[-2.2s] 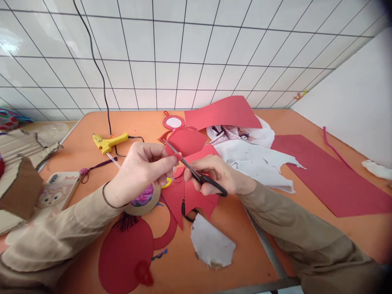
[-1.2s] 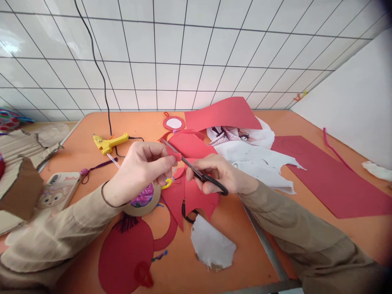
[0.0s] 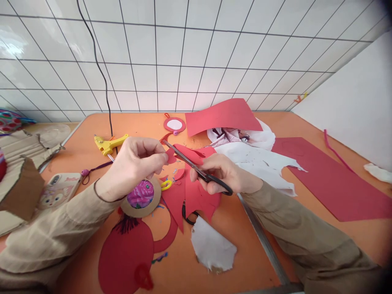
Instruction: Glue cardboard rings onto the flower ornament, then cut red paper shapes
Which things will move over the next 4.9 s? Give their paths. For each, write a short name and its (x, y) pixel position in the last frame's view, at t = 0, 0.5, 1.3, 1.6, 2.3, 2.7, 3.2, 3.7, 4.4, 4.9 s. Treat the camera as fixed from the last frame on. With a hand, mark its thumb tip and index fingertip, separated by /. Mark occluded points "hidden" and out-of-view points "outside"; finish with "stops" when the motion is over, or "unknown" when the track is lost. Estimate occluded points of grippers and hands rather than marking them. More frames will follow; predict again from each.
black-handled scissors: (196, 167) (197, 169) (199, 150) (203, 150) (212, 148) (211, 178) (210, 149) (206, 147) (206, 147) (194, 174)
small red paper cutout: (171, 155) (166, 153) (178, 151) (189, 160) (200, 159) (190, 172) (190, 161) (183, 158) (188, 161) (178, 155)
left hand: (167, 160)/(163, 169) (162, 156)/(160, 163) (177, 150)/(177, 161) (188, 163)/(188, 176) (187, 156)/(191, 188) (187, 168)/(187, 188) (191, 164)/(189, 177) (191, 162)/(181, 165) (196, 170)/(184, 170) (183, 156)/(176, 163)
right hand: (206, 196)/(194, 184) (212, 199)/(197, 186) (189, 171)/(188, 157) (186, 171)/(191, 156) (191, 171)/(193, 156) (194, 177)/(189, 174) (190, 171)/(196, 154) (190, 169)/(190, 151) (189, 170)/(194, 155) (196, 200)/(189, 184)

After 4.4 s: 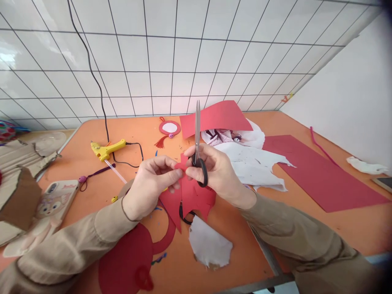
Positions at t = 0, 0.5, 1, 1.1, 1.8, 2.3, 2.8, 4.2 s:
black-handled scissors: (197, 149) (187, 176) (186, 175) (185, 175) (184, 175) stops
small red paper cutout: (182, 163) (172, 159) (172, 160) (172, 160) (171, 160) (170, 160) (170, 160) (166, 157)
left hand: (189, 172)/(178, 172) (176, 159)/(170, 166) (178, 161)/(172, 171) (177, 161)/(171, 171) (178, 161)/(172, 171) (177, 160)/(170, 168) (175, 161)/(169, 167) (171, 155)/(164, 158)
right hand: (183, 172)/(187, 157) (188, 199)/(184, 185) (184, 193)/(178, 185) (183, 193)/(178, 185) (182, 193)/(177, 186) (183, 192)/(177, 186) (182, 193)/(177, 186) (178, 193)/(179, 190)

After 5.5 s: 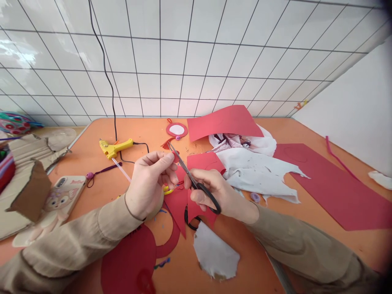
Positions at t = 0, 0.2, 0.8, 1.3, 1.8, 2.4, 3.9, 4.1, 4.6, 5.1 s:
left hand: (179, 154)/(173, 163) (176, 154)/(173, 163) (177, 154)/(172, 163) (167, 144)/(170, 162) (180, 156)/(173, 167) (181, 159)/(175, 167) (179, 159)/(177, 167) (180, 163)/(177, 170) (183, 164)/(178, 172) (183, 164)/(177, 171)

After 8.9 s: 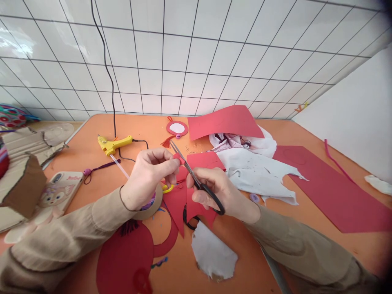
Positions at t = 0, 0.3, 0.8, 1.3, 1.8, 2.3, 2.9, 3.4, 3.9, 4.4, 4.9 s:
small red paper cutout: (179, 160) (179, 160) (179, 160) (178, 160) (177, 159) (179, 162) (179, 162) (178, 161) (175, 160) (174, 159) (171, 157)
left hand: (182, 161)/(176, 170) (183, 161)/(177, 169) (182, 162)/(175, 171) (182, 163)/(174, 170) (177, 160)/(172, 168) (182, 165)/(173, 171) (181, 164)/(173, 171) (179, 162)/(172, 169) (176, 159)/(170, 168) (175, 159)/(169, 168) (172, 155)/(167, 163)

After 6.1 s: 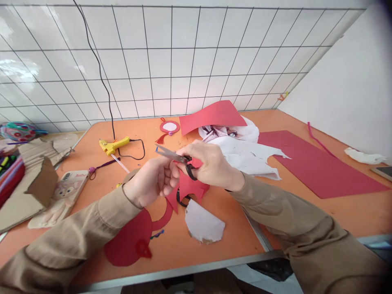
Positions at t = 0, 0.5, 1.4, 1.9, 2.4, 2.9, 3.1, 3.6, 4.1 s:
black-handled scissors: (181, 159) (195, 134) (198, 133) (193, 137) (188, 142) (186, 143) (190, 136) (187, 145) (188, 145)
small red paper cutout: (178, 163) (180, 157) (180, 161) (175, 159) (174, 154) (173, 154) (171, 153) (168, 151) (178, 159)
left hand: (178, 155)/(176, 176) (180, 159)/(180, 172) (184, 165)/(176, 172) (174, 155)/(175, 166) (172, 150)/(170, 159) (177, 156)/(173, 164) (173, 154)/(170, 160) (170, 150)/(167, 158) (179, 160)/(174, 169)
right hand: (184, 164)/(176, 162) (181, 158)/(183, 144) (182, 151)/(187, 141) (178, 157)/(183, 146) (174, 161)/(179, 147) (175, 162)/(177, 151) (176, 153)/(181, 146) (172, 164)/(179, 153) (178, 163)/(181, 152)

